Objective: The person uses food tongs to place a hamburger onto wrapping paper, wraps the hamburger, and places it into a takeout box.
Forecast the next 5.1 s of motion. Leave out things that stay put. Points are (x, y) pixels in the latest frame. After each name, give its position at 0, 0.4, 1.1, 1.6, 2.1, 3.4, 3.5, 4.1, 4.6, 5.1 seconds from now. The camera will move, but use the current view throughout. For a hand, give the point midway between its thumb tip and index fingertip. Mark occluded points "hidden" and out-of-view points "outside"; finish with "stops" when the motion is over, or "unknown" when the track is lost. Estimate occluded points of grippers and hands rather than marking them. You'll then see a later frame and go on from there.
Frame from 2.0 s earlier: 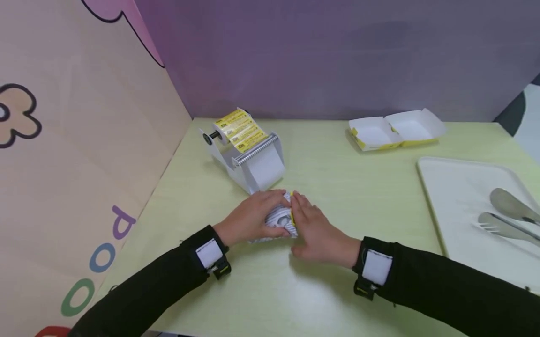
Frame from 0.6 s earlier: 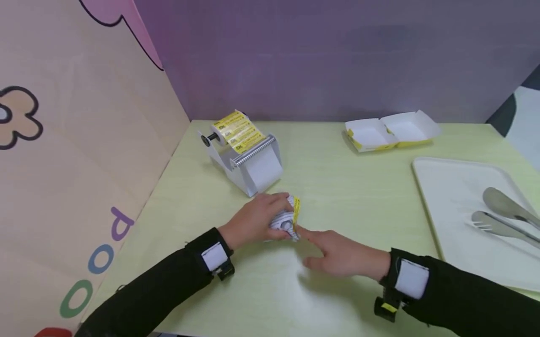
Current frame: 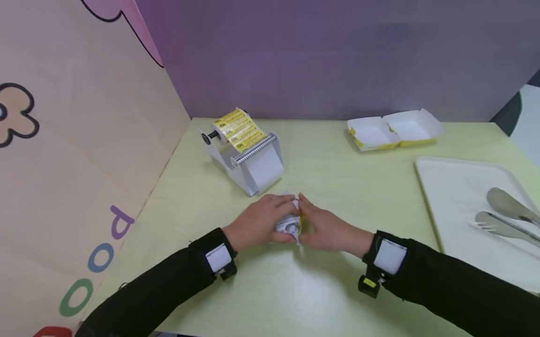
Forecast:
yellow and white takeout box: (394, 130) (394, 130) (394, 130) (394, 130) (394, 130) (393, 133) (394, 133) (369, 143) (362, 169) (346, 203)
right hand: (299, 217) (306, 222) (304, 237) (307, 245) (316, 229) (389, 149) (388, 150) (357, 159) (337, 176) (320, 196)

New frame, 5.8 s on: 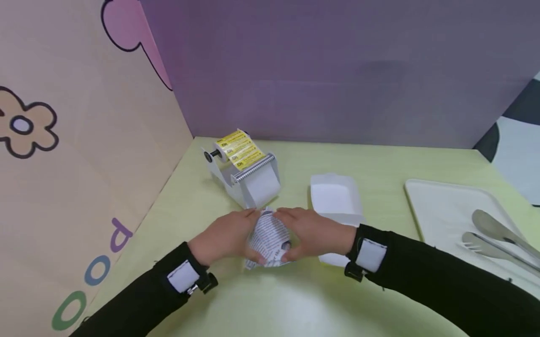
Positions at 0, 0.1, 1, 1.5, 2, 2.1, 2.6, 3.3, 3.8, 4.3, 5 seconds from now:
paper-wrapped hamburger: (269, 238) (268, 238) (263, 237) (266, 240) (328, 232) (346, 232) (355, 232) (349, 235) (347, 233) (340, 237) (340, 237)
yellow and white takeout box: (337, 217) (337, 217) (337, 217) (337, 217) (337, 217) (337, 217) (337, 217) (337, 217) (337, 217) (331, 213) (330, 209)
left hand: (266, 236) (265, 237) (267, 240) (267, 239) (311, 226) (320, 227) (333, 234) (331, 236) (326, 219) (308, 209) (308, 200)
right hand: (280, 235) (277, 237) (275, 241) (276, 237) (321, 224) (331, 225) (343, 234) (337, 235) (348, 222) (356, 204) (355, 198)

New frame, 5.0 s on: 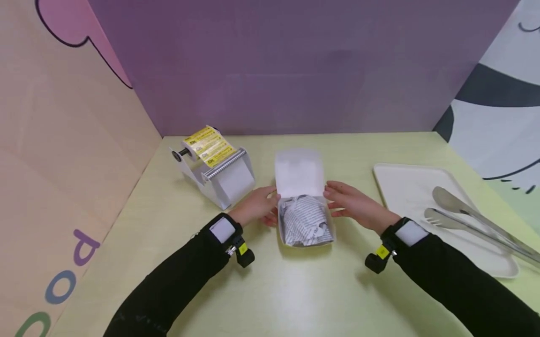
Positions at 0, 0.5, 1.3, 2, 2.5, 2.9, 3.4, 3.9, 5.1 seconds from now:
yellow and white takeout box: (302, 199) (305, 200) (305, 211) (303, 214) (302, 215) (302, 215) (304, 207) (302, 207) (298, 207)
left hand: (283, 192) (282, 194) (279, 199) (285, 206) (283, 212) (291, 226) (292, 207) (291, 204) (286, 201)
right hand: (327, 187) (330, 193) (329, 199) (327, 204) (330, 205) (324, 227) (321, 211) (319, 205) (315, 204)

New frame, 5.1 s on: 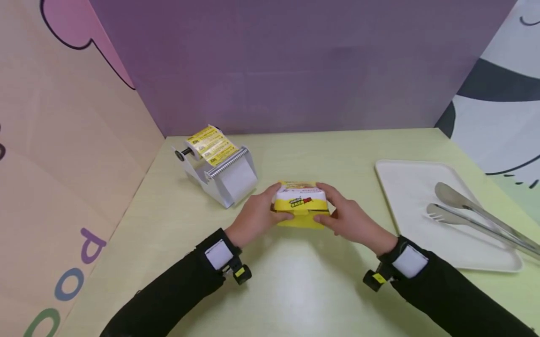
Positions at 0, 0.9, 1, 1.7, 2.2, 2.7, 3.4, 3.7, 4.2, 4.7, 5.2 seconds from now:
right hand: (318, 201) (321, 199) (321, 198) (319, 195) (317, 193) (316, 194) (314, 197) (317, 200) (318, 200) (308, 195) (315, 191)

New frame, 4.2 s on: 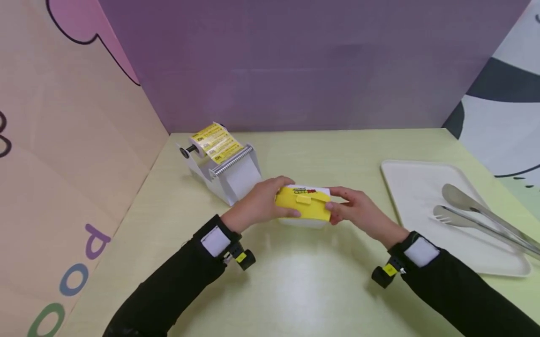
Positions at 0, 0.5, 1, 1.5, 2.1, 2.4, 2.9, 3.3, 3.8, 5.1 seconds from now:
right hand: (323, 200) (313, 195) (320, 190) (319, 191) (318, 194) (319, 195) (319, 191) (307, 193) (308, 193) (314, 201)

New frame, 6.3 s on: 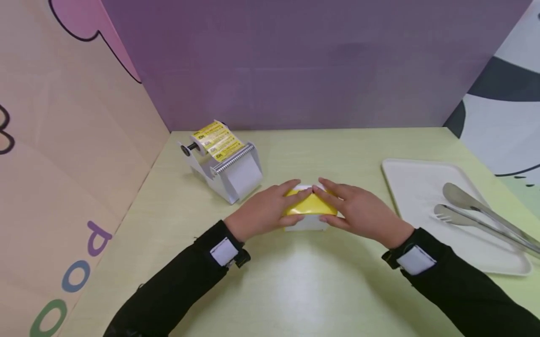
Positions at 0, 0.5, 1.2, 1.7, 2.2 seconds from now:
left hand: (309, 204) (307, 200) (283, 192) (290, 183) (287, 184)
right hand: (318, 205) (327, 194) (333, 194) (328, 187) (328, 186)

